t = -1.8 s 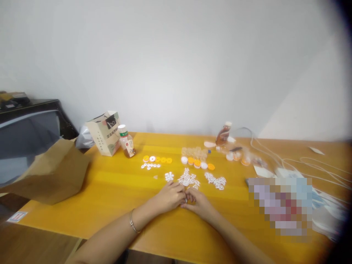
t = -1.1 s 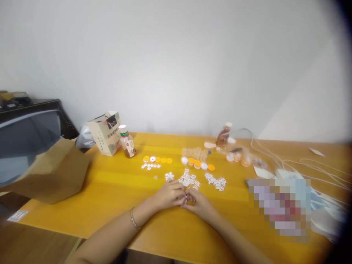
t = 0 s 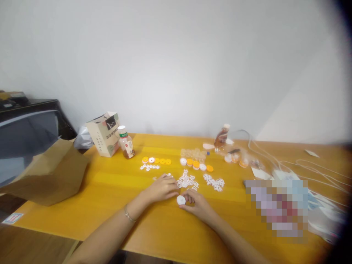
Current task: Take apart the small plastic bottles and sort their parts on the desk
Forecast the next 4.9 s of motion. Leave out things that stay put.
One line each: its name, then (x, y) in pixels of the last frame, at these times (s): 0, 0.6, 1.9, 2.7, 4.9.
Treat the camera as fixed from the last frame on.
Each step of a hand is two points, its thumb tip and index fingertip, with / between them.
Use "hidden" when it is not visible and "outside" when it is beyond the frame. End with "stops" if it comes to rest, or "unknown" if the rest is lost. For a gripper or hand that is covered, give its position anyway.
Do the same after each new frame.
white round plastic base: (181, 200) (183, 200) (182, 199) (186, 198) (157, 159)
left hand: (178, 193)/(178, 190) (181, 199)/(180, 198) (152, 175)/(152, 177) (184, 202)/(187, 204) (163, 176)/(165, 177)
right hand: (181, 205)/(182, 199) (182, 204)/(183, 199) (182, 203)/(182, 198) (184, 200)/(184, 195) (224, 158)/(229, 157)

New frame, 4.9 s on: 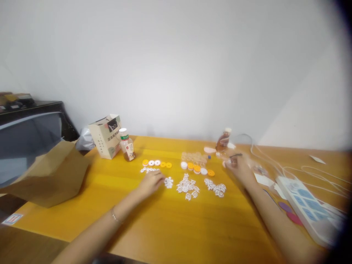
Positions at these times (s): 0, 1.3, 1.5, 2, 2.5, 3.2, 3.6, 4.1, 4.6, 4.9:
small bottle with orange base: (227, 164) (184, 208) (184, 207) (183, 209) stops
clear plastic cover: hidden (184, 206) (184, 205) (183, 208) (184, 208) (182, 208) (182, 209) (182, 207) (193, 157) (193, 158)
white round plastic cap: (227, 163) (184, 207) (184, 206) (183, 209) stops
left hand: (163, 179)/(165, 181) (185, 214)/(182, 206) (184, 216)/(183, 206) (183, 220)/(184, 207) (183, 218)/(182, 208) (182, 216)/(182, 209) (181, 217)/(181, 210) (181, 218)/(183, 208) stops
right hand: (226, 163)/(230, 161) (184, 210)/(184, 206) (180, 210)/(185, 206) (183, 212)/(184, 196) (184, 213)/(181, 206) (185, 213)/(182, 211) (185, 212)/(181, 211) (183, 211)/(181, 206) (196, 158)/(198, 155) (193, 158)/(194, 156)

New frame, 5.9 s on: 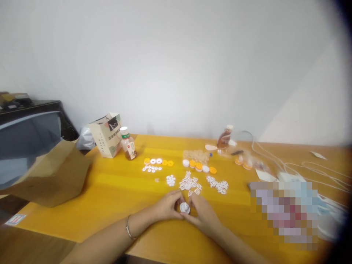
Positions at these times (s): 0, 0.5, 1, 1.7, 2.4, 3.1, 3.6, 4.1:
bunch of small white plastic inserts: (185, 207) (190, 201) (188, 188) (185, 189) (187, 192) (185, 191) (181, 187) (182, 187)
left hand: (185, 216)/(184, 206) (185, 216)/(184, 206) (185, 197)/(185, 185) (185, 192)/(187, 186) (186, 195)/(190, 191) (186, 195)/(188, 189) (181, 192)/(183, 185) (181, 191)/(185, 184)
right hand: (184, 211)/(189, 209) (188, 200)/(190, 204) (191, 191)/(186, 186) (187, 187)/(185, 188) (188, 189)/(184, 191) (187, 188)/(186, 191) (195, 180)/(194, 180) (190, 181)/(189, 181)

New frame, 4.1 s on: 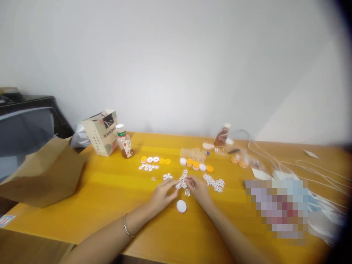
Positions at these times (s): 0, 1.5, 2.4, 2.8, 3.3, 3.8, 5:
bunch of small white plastic inserts: (179, 186) (183, 190) (180, 188) (179, 186) (180, 185) (180, 188) (213, 178)
left hand: (177, 190)/(182, 182) (181, 187)/(183, 196) (179, 185)/(179, 194) (177, 184)/(178, 189) (176, 185)/(177, 190) (179, 189)/(178, 192) (180, 216)/(182, 204)
right hand: (186, 180)/(185, 179) (187, 188)/(186, 194) (193, 179)/(193, 181) (187, 180)/(183, 175) (184, 185)/(181, 179) (184, 189)/(178, 185) (214, 175)/(212, 177)

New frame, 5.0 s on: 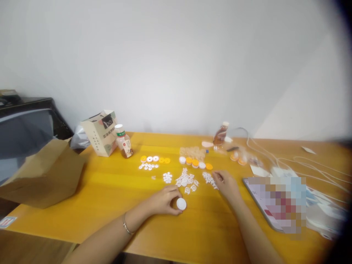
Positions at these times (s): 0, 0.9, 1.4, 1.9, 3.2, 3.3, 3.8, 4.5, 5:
white round plastic cap: (181, 204) (192, 183) (207, 164) hidden hidden hidden hidden hidden hidden
left hand: (180, 213)/(182, 201) (179, 213)/(181, 202) (180, 212)/(184, 203) (180, 212)/(184, 203) (182, 204)/(179, 204) (182, 205)/(178, 205) (179, 204)/(179, 205) (177, 204)/(176, 205) (164, 176)/(164, 178)
right hand: (213, 172)/(211, 175) (193, 187)/(193, 181) (206, 167)/(208, 163) unknown

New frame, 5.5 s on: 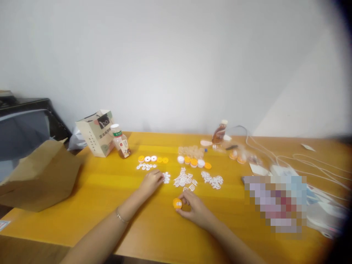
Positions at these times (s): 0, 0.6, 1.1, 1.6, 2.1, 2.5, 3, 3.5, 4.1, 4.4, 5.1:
left hand: (163, 177)/(162, 180) (176, 198)/(179, 196) (179, 209)/(179, 200) (179, 209)/(178, 201) (178, 208)/(177, 201) (176, 208)/(179, 199) (178, 197)/(180, 190) (170, 185)/(173, 185) (165, 177)/(164, 180) (174, 194)/(177, 194) (176, 201)/(176, 202)
right hand: (179, 207)/(180, 204) (179, 208)/(179, 202) (179, 205)/(180, 202) (181, 201)/(178, 203) (182, 201)/(178, 200) (191, 184)/(190, 184) (185, 186)/(186, 187) (180, 193)/(179, 193) (180, 208)/(180, 200) (180, 206)/(180, 200) (180, 207)/(181, 204)

